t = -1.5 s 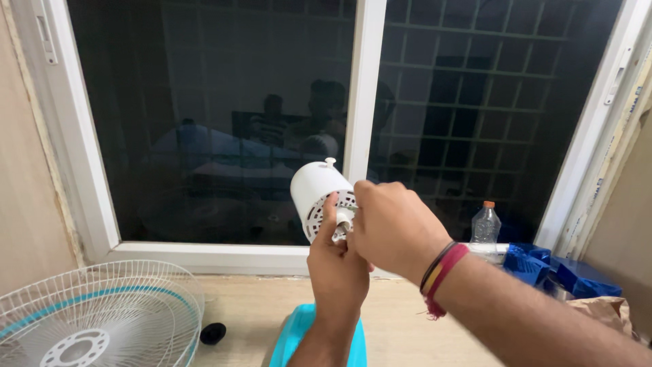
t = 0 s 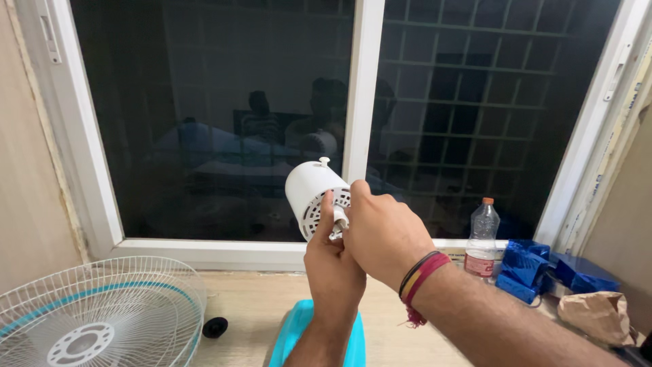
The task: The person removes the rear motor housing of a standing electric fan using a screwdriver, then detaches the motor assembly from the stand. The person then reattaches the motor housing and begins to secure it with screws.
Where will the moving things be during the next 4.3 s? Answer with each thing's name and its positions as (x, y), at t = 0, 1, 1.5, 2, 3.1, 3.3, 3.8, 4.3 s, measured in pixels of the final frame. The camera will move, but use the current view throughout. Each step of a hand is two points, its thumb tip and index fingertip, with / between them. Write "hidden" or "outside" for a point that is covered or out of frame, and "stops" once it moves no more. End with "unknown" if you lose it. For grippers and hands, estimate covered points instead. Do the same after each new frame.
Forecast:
turquoise table fan with white motor housing: (316, 232) (315, 234) (317, 234) (316, 234) (319, 235) (318, 235) (316, 239) (329, 248)
green-handled screwdriver: hidden hidden (348, 213) hidden hidden hidden (365, 255) (369, 248)
left hand: (358, 229)/(331, 194) (359, 237)/(328, 193) (353, 228)/(330, 197) (363, 237)/(328, 196) (355, 237)/(331, 200) (356, 239)/(330, 203) (345, 242)/(328, 202) (341, 244)/(338, 213)
right hand: (350, 222)/(364, 214) (355, 226)/(363, 222) (355, 230)/(358, 236) (351, 240)/(363, 233) (350, 220)/(344, 229) (353, 221)/(350, 228) (354, 231)/(359, 250) (361, 251)/(357, 257)

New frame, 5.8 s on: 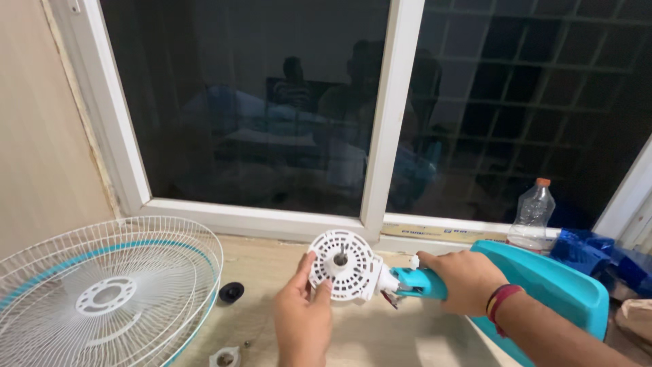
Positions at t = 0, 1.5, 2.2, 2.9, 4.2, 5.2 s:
turquoise table fan with white motor housing: (433, 282) (447, 280) (433, 274) (426, 269) (431, 266) (423, 264)
green-handled screwdriver: hidden hidden (388, 231) (344, 247) hidden hidden
left hand: (329, 283)/(313, 255) (363, 264)/(355, 255) (357, 270)/(352, 256) (373, 279)/(346, 251) (372, 277)/(350, 253) (374, 277)/(344, 252)
right hand: (447, 303)/(422, 260) (427, 296)/(425, 262) (398, 242)/(392, 236) (352, 249)/(349, 245) (364, 264)/(344, 252) (358, 257)/(364, 252)

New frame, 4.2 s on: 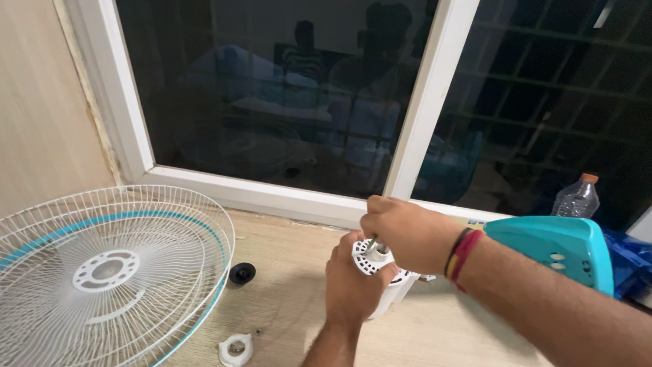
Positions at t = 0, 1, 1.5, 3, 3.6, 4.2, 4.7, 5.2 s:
turquoise table fan with white motor housing: (464, 260) (452, 257) (453, 257) (450, 256) (468, 268) stops
green-handled screwdriver: hidden hidden hidden hidden hidden (426, 279) (424, 304) (398, 311)
left hand: (397, 267)/(373, 240) (396, 267)/(364, 238) (397, 261)/(368, 234) (393, 264)/(364, 234) (392, 258)/(390, 236) (400, 249)/(403, 245) (395, 269)/(399, 263) (395, 275)/(398, 268)
right hand: (391, 253)/(369, 239) (383, 245)/(389, 239) (383, 237)/(376, 236) (375, 239)/(380, 235) (432, 283)/(427, 256) (404, 280)/(407, 296) (388, 300)/(393, 301) (348, 307)/(411, 285)

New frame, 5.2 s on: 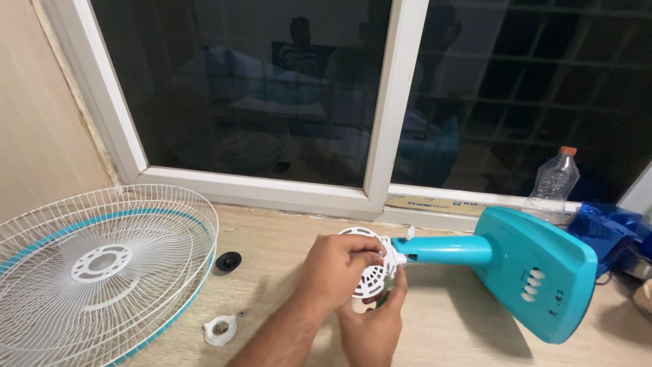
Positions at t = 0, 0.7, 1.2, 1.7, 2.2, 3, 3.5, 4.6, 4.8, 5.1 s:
turquoise table fan with white motor housing: (455, 250) (458, 256) (465, 265) (461, 261) (459, 261) stops
green-handled screwdriver: (383, 294) (380, 292) (402, 270) (388, 348) (393, 313) (298, 305) (273, 309) stops
left hand: (377, 258)/(380, 252) (362, 255)/(358, 244) (357, 279)/(356, 270) (361, 311)/(360, 301) (361, 322)/(344, 272) (229, 350)/(220, 310) (242, 351)/(228, 299) (245, 348)/(220, 302) (245, 344)/(222, 301) (235, 343)/(222, 301)
right hand: (336, 291)/(399, 269) (347, 292)/(383, 275) (388, 267)/(385, 268) (370, 287)/(369, 298) (373, 302)/(365, 307) (312, 313)/(309, 286) (255, 330)/(247, 320) (242, 315)/(237, 314) (245, 320)/(241, 318) (243, 293)/(246, 286)

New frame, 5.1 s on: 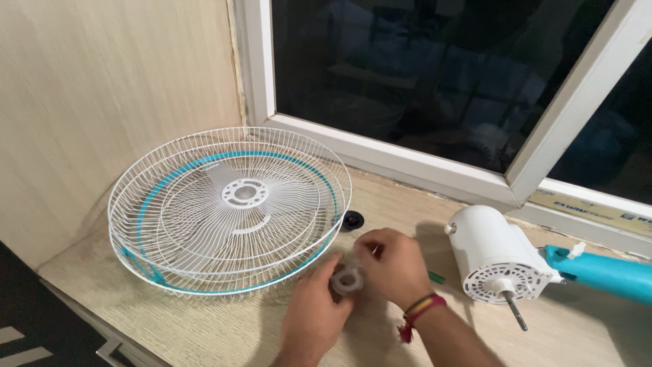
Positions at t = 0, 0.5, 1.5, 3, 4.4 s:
turquoise table fan with white motor housing: (606, 274) (606, 274) (606, 274) (606, 274) (614, 260)
white plastic ring nut: (347, 279) (342, 272) (345, 280) (336, 270) (336, 270)
left hand: (350, 295)/(340, 251) (348, 278)/(334, 251) (355, 294)/(344, 259) (459, 282)/(444, 236) (480, 254)/(465, 238)
right hand: (361, 249)/(362, 244) (355, 296)/(354, 283) (390, 295)/(387, 288) (527, 327)/(524, 321) (493, 264)/(496, 259)

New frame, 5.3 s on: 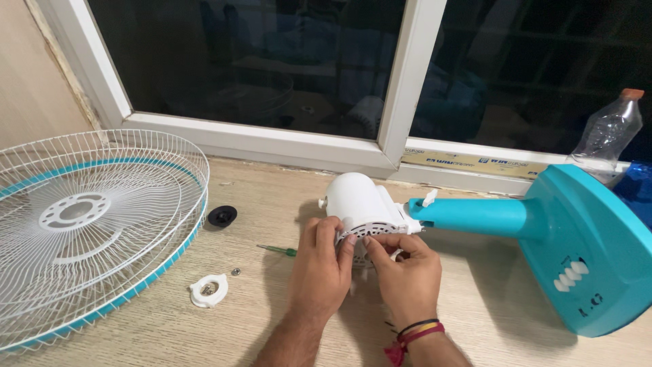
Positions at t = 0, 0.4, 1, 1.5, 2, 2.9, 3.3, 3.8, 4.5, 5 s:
right hand: (368, 242)/(372, 239) (367, 243)/(370, 242) (368, 242)/(370, 239) (365, 242)/(371, 241) (363, 243)/(371, 243) (373, 244)/(380, 244) (378, 249)/(381, 248) (372, 244)/(373, 236) (372, 240)/(390, 231) (370, 238)/(386, 231)

